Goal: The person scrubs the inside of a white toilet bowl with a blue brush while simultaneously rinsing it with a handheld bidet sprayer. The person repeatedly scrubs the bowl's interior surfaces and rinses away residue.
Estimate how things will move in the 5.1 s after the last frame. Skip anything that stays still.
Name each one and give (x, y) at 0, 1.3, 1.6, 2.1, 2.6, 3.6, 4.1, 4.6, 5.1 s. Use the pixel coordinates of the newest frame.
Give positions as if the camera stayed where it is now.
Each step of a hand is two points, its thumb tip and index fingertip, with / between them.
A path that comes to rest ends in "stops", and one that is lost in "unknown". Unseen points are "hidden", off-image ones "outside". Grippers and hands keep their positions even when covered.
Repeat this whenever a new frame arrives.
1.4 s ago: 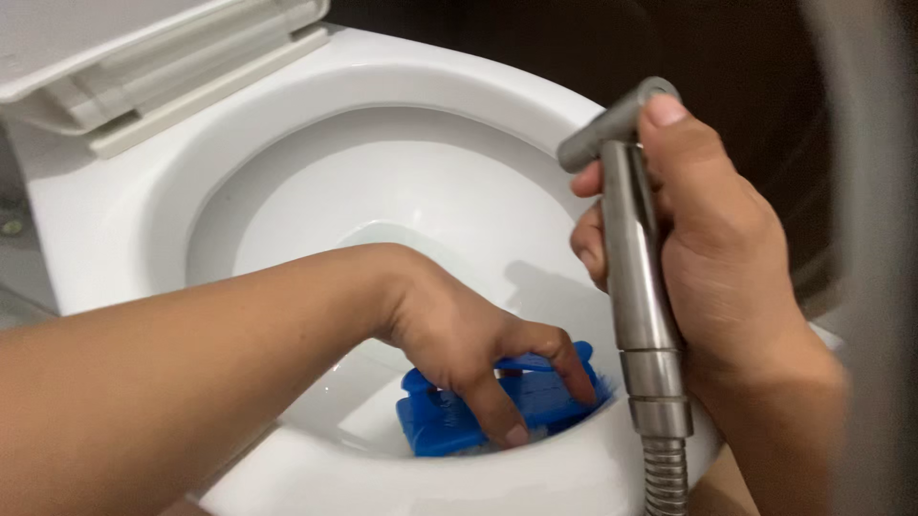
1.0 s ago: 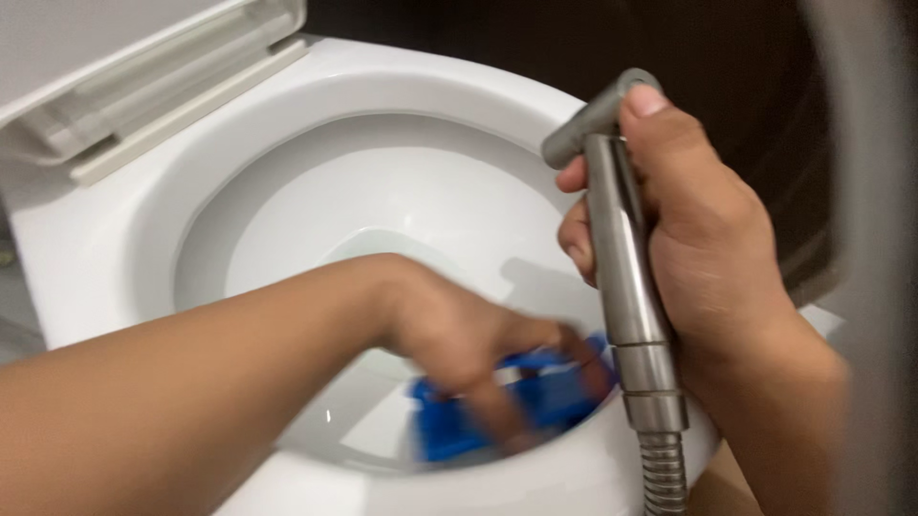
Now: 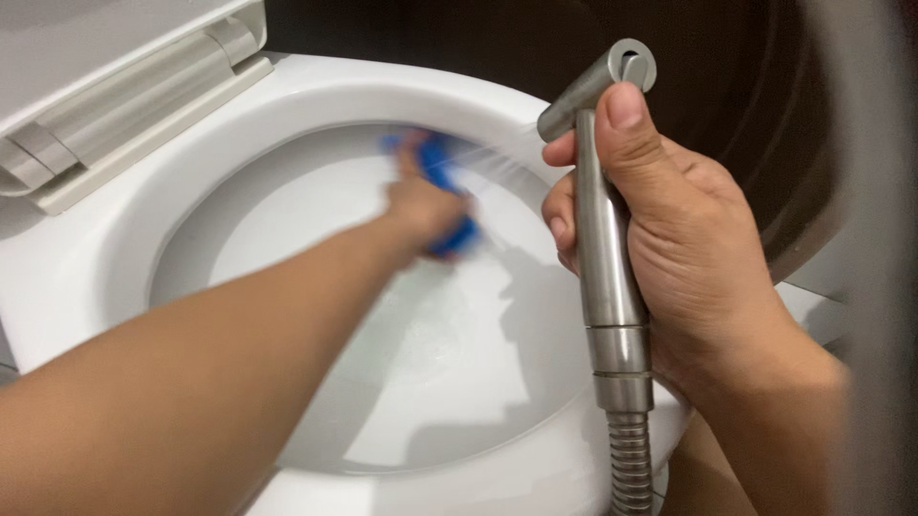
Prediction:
blue scrub brush: (442, 193) (516, 356) (519, 354) (238, 366) (336, 405) (514, 377) (487, 378) (467, 403) (454, 405)
steel bidet sprayer with hose: (605, 236) (578, 255) (577, 257) (581, 254) (568, 254) (574, 247) (566, 250) (570, 251) (574, 244)
left hand: (470, 204)/(412, 125) (552, 369)/(552, 345) (585, 357)/(578, 309) (286, 419)/(321, 383) (375, 464)/(427, 398) (553, 380)/(547, 318) (525, 385)/(521, 332) (518, 405)/(521, 335) (486, 454)/(508, 368)
right hand: (624, 95)/(549, 168) (580, 106)/(526, 190) (573, 113)/(520, 189) (584, 90)/(528, 183) (566, 99)/(519, 183) (566, 92)/(521, 179) (564, 101)/(525, 186) (568, 96)/(522, 183) (583, 85)/(529, 181)

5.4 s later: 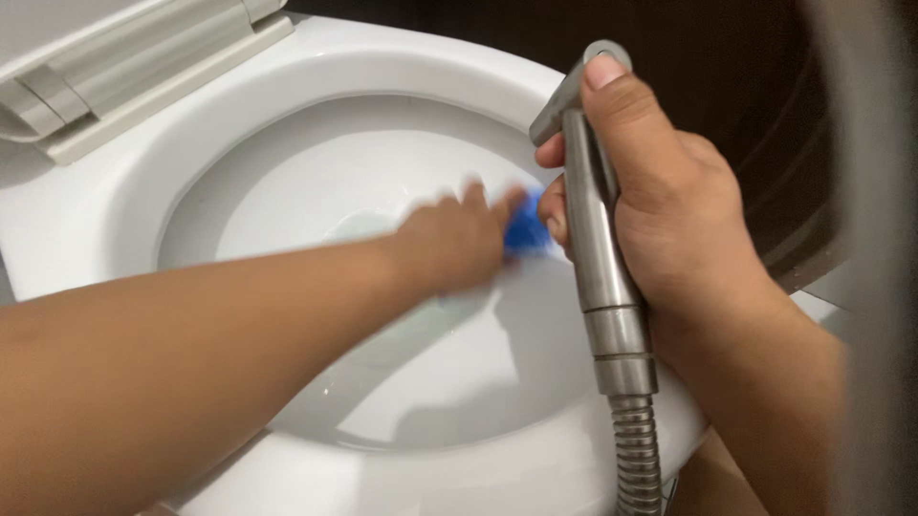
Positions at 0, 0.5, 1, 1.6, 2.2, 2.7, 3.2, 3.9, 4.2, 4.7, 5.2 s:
blue scrub brush: (519, 232) (231, 134) (538, 320) (467, 394) (495, 401) (397, 429) (322, 382) (326, 380) (517, 414) (451, 389) (374, 378)
steel bidet sprayer with hose: (597, 229) (612, 231) (611, 226) (582, 253) (559, 284) (571, 275) (590, 269) (545, 280) (545, 298) (539, 304) (554, 291)
left hand: (515, 266)/(521, 184) (239, 263)/(261, 227) (631, 317)/(603, 242) (447, 451)/(525, 355) (550, 417)/(514, 337) (400, 473)/(432, 415) (311, 460)/(383, 393) (321, 437)/(372, 352) (576, 394)/(555, 370) (476, 417)/(449, 364) (473, 442)/(446, 360)
right hand: (611, 63)/(549, 162) (619, 66)/(561, 161) (615, 72)/(555, 160) (587, 93)/(539, 181) (546, 109)/(513, 199) (580, 105)/(533, 214) (597, 106)/(556, 207) (533, 125)/(502, 224) (521, 149)/(517, 237) (519, 160)/(499, 246) (536, 133)/(516, 223)

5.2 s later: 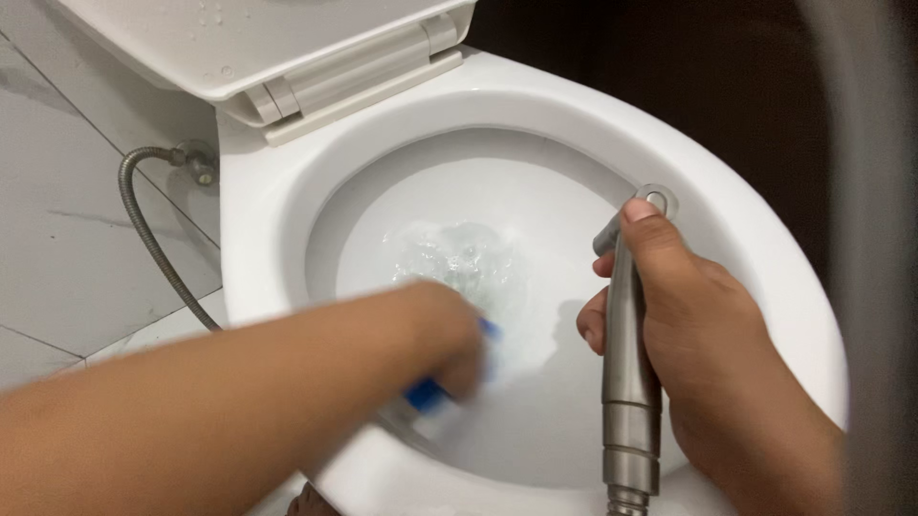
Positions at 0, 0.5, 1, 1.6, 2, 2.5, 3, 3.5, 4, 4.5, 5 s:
blue scrub brush: (445, 370) (438, 358) (393, 328) (464, 356) (575, 208) (585, 241) (586, 298) (604, 370) (597, 327) (564, 328) (571, 313)
steel bidet sprayer with hose: (628, 344) (625, 341) (624, 357) (611, 362) (623, 356) (630, 350) (642, 344) (649, 339) (650, 337) (618, 343) (628, 320)
left hand: (521, 450)/(509, 369) (458, 413)/(454, 341) (414, 371)/(410, 312) (463, 405)/(485, 353) (603, 260)/(550, 196) (594, 291)/(567, 228) (585, 337)/(592, 277) (655, 374)/(656, 342) (632, 344)/(615, 309) (615, 372)/(618, 340) (615, 339)/(595, 278)
right hand: (645, 201)/(605, 272) (639, 213)/(595, 282) (639, 214)/(604, 284) (610, 226)/(585, 294) (632, 220)/(588, 283) (642, 212)/(589, 286) (650, 196)/(609, 267) (656, 187)/(607, 260) (677, 209)/(614, 274) (640, 210)/(585, 279) (655, 195)/(597, 268)

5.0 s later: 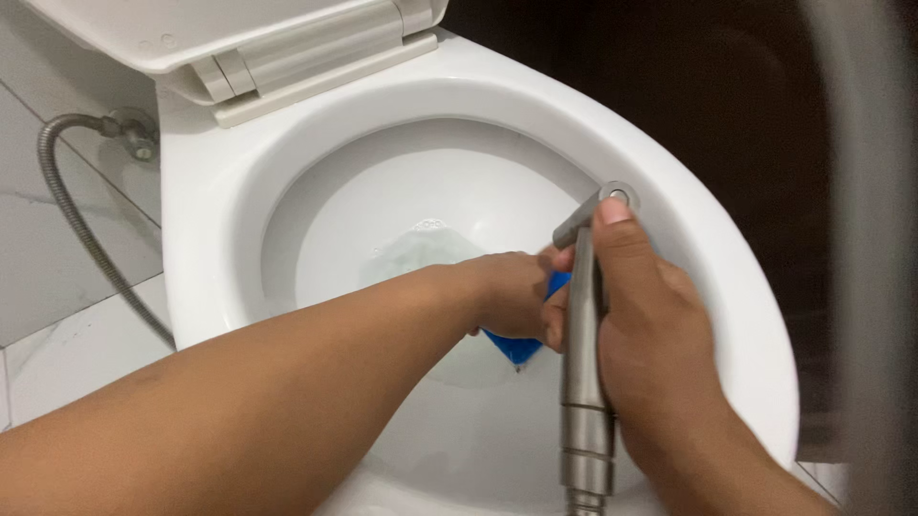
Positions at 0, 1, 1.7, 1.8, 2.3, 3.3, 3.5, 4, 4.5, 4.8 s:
blue scrub brush: (531, 322) (491, 213) (524, 237) (545, 266) (281, 331) (493, 456) (496, 378) (548, 294) (548, 306) (523, 267)
steel bidet sprayer with hose: (584, 337) (608, 345) (597, 330) (609, 321) (591, 345) (560, 350) (576, 344) (600, 343) (597, 344) (622, 330)
left hand: (573, 352)/(558, 287) (522, 229)/(480, 184) (541, 271)/(510, 191) (527, 293)/(550, 215) (306, 336)/(312, 311) (547, 460)/(552, 438) (527, 372)/(536, 333) (541, 312)/(542, 238) (567, 328)/(553, 263) (537, 290)/(491, 222)
right hand: (619, 211)/(557, 280) (645, 223)/(593, 263) (608, 221)/(567, 246) (696, 197)/(570, 246) (635, 235)/(559, 272) (580, 237)/(521, 291) (610, 227)/(536, 278) (647, 221)/(559, 264) (647, 222)/(560, 272) (680, 214)/(610, 252)

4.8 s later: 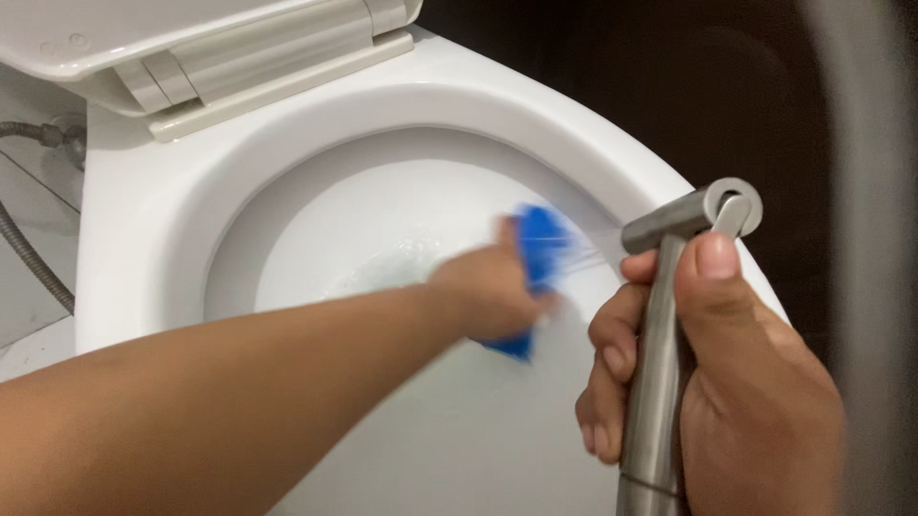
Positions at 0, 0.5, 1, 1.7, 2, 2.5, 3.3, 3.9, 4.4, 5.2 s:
blue scrub brush: (528, 280) (504, 235) (551, 136) (400, 79) (366, 91) (228, 339) (590, 245) (522, 256) (526, 243) (550, 281)
steel bidet sprayer with hose: (657, 373) (658, 360) (759, 314) (738, 304) (670, 289) (635, 312) (550, 393) (637, 380) (630, 366) (594, 405)
left hand: (543, 306)/(491, 230) (530, 230)/(450, 186) (569, 175)/(534, 103) (349, 103)/(367, 45) (315, 129)/(342, 52) (252, 380)/(254, 286) (507, 264)/(467, 209) (543, 278)/(502, 212) (546, 262)/(504, 192) (553, 310)/(528, 260)
right hand: (731, 237)/(637, 276) (743, 210)/(624, 266) outside/(721, 193) outside/(679, 180) (825, 105)/(607, 180) (786, 110)/(574, 184) (564, 228)/(505, 288) (663, 235)/(591, 307) (645, 233)/(585, 297) (587, 263)/(536, 317)

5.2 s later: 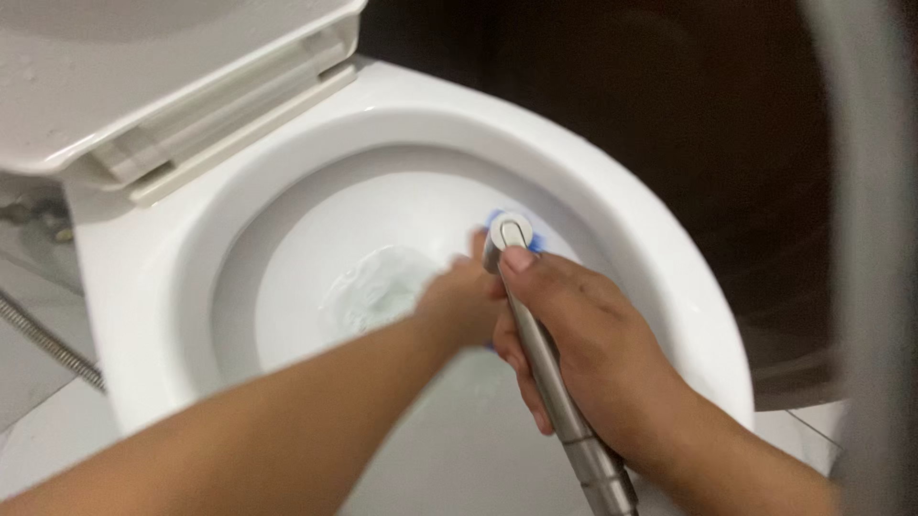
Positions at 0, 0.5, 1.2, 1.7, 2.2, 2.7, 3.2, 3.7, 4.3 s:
blue scrub brush: (516, 265) (542, 397) (478, 456) (504, 423) (535, 251) (445, 205) (354, 159) (514, 471) (440, 360)
steel bidet sprayer with hose: (548, 373) (569, 357) (573, 363) (561, 379) (552, 376) (559, 387) (548, 393) (550, 388) (544, 381)
left hand: (523, 293)/(493, 249) (582, 377)/(583, 338) (442, 505)/(497, 425) (540, 412)/(533, 394) (550, 358)/(551, 360) (555, 380)/(579, 413) (365, 217)/(399, 180) (593, 473)/(591, 449) (453, 383)/(456, 332)
right hand: (520, 242)/(488, 300) (531, 221)/(499, 287) (489, 238)/(486, 308) (465, 267)/(484, 338) (457, 273)/(491, 341) (453, 278)/(515, 355) (447, 284)/(488, 359) (451, 264)/(478, 343) (453, 254)/(458, 338)

